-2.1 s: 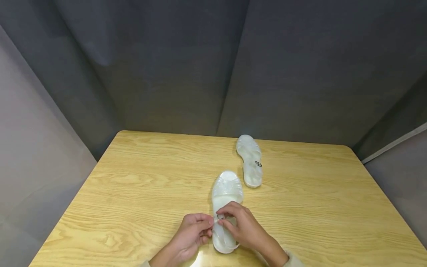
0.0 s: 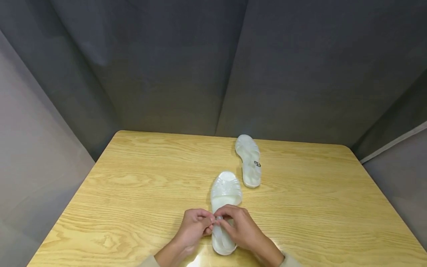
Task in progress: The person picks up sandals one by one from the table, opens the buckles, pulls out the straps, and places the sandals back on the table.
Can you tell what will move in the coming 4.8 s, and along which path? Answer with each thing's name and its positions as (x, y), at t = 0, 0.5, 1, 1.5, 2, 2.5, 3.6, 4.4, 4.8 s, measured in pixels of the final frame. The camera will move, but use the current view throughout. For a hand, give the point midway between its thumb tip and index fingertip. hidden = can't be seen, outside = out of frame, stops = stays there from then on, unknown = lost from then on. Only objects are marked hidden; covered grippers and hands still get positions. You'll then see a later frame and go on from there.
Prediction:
right hand: (220, 218) (220, 216) (221, 212) (221, 210) (228, 216) (227, 217) (226, 215) (230, 212) (235, 205)

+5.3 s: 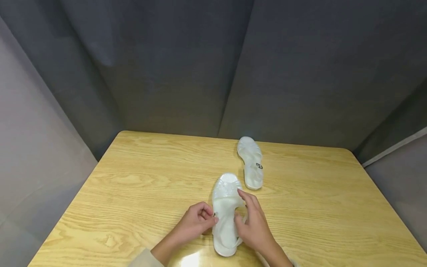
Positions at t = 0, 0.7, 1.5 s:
white translucent sandal with buckle strap: (226, 213) (226, 211) (223, 183)
left hand: (223, 215) (221, 218) (222, 194)
right hand: (242, 199) (243, 219) (233, 196)

